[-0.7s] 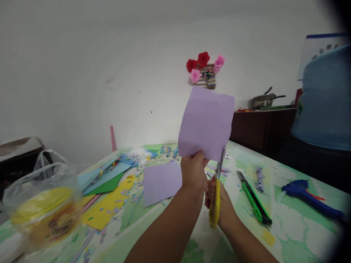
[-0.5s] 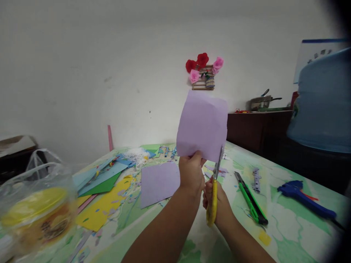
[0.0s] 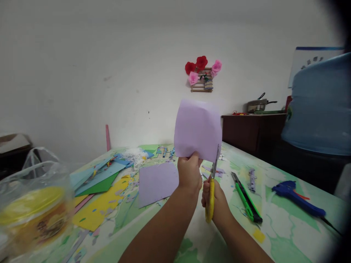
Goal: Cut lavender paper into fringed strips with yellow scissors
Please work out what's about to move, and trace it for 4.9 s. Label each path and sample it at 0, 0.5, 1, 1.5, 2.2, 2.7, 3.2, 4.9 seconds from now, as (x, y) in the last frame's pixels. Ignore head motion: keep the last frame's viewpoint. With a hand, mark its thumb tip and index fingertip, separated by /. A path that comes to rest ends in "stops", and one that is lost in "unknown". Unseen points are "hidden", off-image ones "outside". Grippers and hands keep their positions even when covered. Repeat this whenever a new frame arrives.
lavender paper sheet: (199, 131) (206, 131) (203, 133) (211, 130) (210, 136) (210, 138) (203, 141) (206, 139)
yellow-handled scissors: (212, 181) (214, 183) (217, 185) (218, 180) (224, 177) stops
left hand: (200, 152)/(196, 146) (204, 155)/(203, 152) (203, 154)/(203, 155) (203, 156)/(203, 155) (207, 160)/(207, 160) (209, 160)/(209, 158) stops
right hand: (200, 182)/(199, 184) (203, 181)/(202, 184) (207, 179)/(207, 186) (204, 179)/(203, 179) (211, 174)/(210, 174) (209, 176)/(208, 173) (209, 176)/(208, 172) (209, 178)/(208, 178)

